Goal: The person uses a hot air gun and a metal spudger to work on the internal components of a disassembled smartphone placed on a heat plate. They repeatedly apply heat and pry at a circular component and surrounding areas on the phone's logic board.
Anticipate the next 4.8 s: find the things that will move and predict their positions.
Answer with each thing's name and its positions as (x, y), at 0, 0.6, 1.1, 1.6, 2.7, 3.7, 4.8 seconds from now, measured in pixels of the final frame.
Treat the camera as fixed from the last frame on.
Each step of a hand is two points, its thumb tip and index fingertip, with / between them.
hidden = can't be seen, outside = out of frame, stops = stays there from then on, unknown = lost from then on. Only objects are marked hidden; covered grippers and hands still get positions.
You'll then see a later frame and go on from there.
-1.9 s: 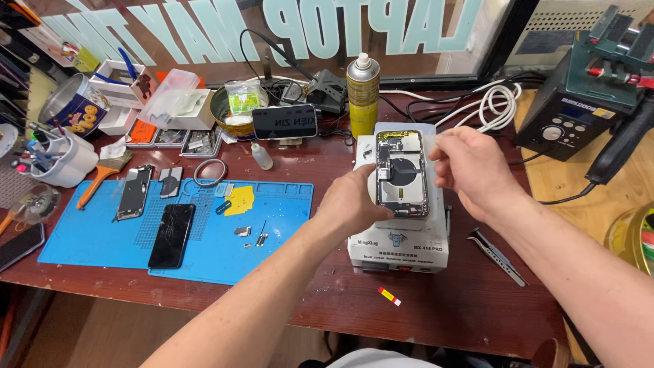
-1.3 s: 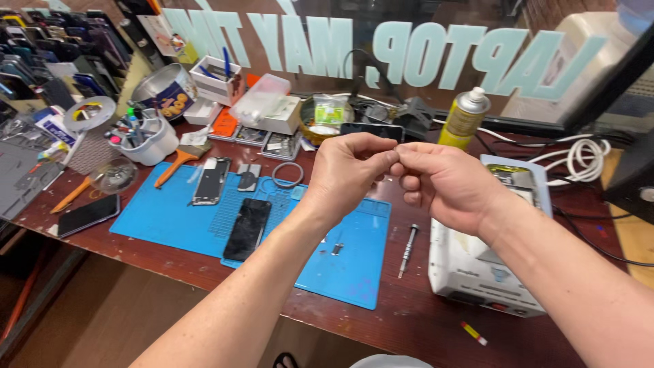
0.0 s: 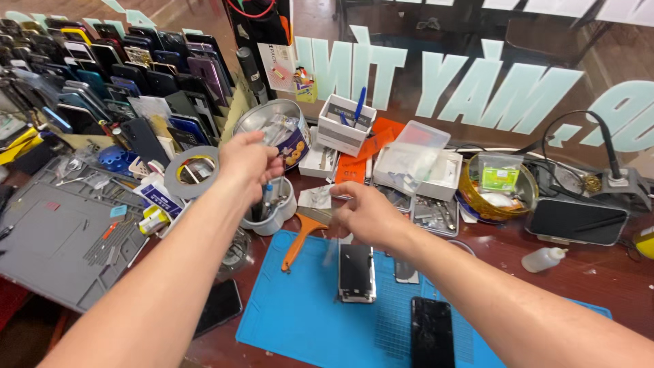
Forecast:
black electric glue remover tool with metal rod: (252, 77) (181, 80) (232, 83) (382, 212) (462, 257) (435, 273) (452, 271)
clear plastic film strip: (331, 245) (336, 267) (91, 206) stops
left hand: (275, 151)/(266, 135) (158, 71)/(178, 77) (214, 67)/(227, 70) (372, 219)/(369, 210) (394, 206)/(353, 154) (391, 215)/(363, 163) (395, 215)/(366, 162)
right hand: (333, 217)/(334, 206) (328, 224)/(321, 219) (348, 193)/(339, 198) (363, 196)/(347, 196) (430, 204)/(419, 208) (402, 228)/(395, 208) (413, 228)/(407, 205)

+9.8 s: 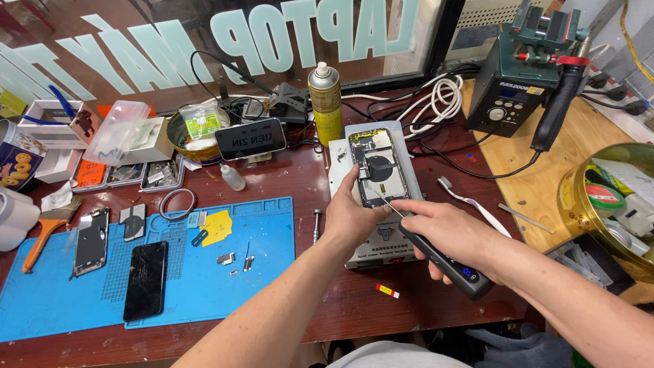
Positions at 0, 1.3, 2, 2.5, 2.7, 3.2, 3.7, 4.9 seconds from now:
black electric glue remover tool with metal rod: (443, 256) (447, 254) (444, 253) (443, 253) (445, 255) (441, 255) (451, 252) (456, 247)

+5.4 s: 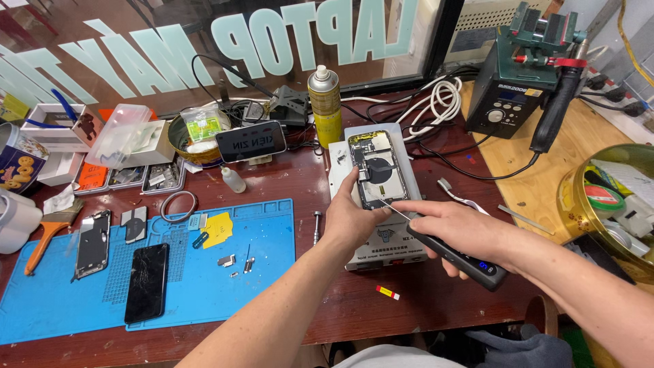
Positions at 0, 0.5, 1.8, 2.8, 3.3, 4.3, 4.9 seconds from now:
black electric glue remover tool with metal rod: (455, 254) (469, 252) (474, 247) (469, 251) (466, 254) (453, 256) (460, 260)

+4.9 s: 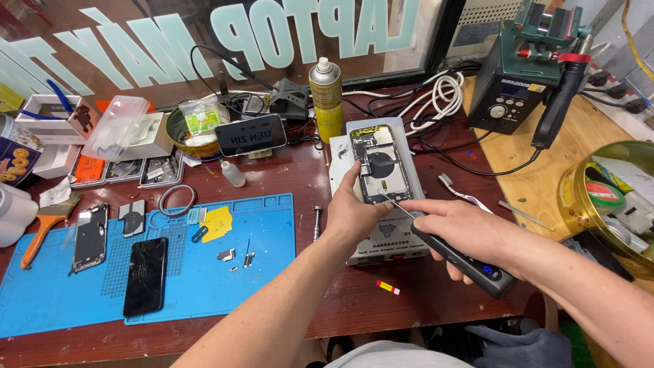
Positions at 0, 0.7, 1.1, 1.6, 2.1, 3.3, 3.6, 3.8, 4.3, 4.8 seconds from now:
black electric glue remover tool with metal rod: (461, 257) (458, 253) (457, 251) (457, 239) (475, 235) (467, 237) (465, 238) (465, 240) (459, 253) (461, 254)
right hand: (413, 221)/(402, 203) (411, 217)/(399, 202) (412, 215)/(399, 200) (411, 208)/(397, 197) (418, 213)/(401, 201) (413, 213)/(398, 199) (412, 212)/(399, 199) (412, 213)/(398, 199) (409, 218)/(399, 202) (410, 222)/(400, 204)

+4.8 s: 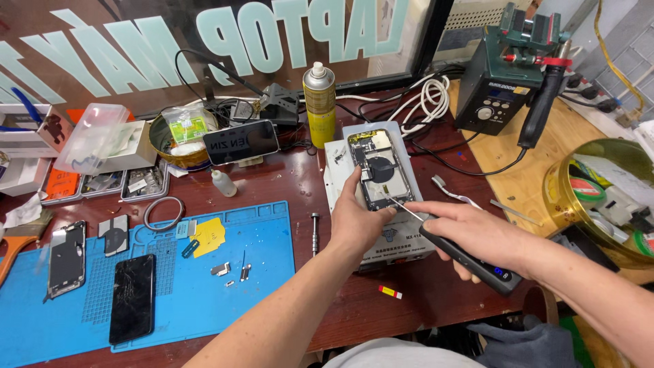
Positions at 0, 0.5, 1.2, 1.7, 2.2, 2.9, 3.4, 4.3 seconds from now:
black electric glue remover tool with metal rod: (469, 256) (475, 251) (475, 253) (473, 252) (490, 208) (473, 252) (463, 247) (466, 247)
right hand: (419, 227)/(405, 209) (428, 223)/(408, 209) (431, 224)/(410, 207) (435, 218)/(409, 207) (456, 172)/(416, 155) (425, 224)/(406, 207) (419, 220)/(404, 202) (422, 220)/(404, 203)

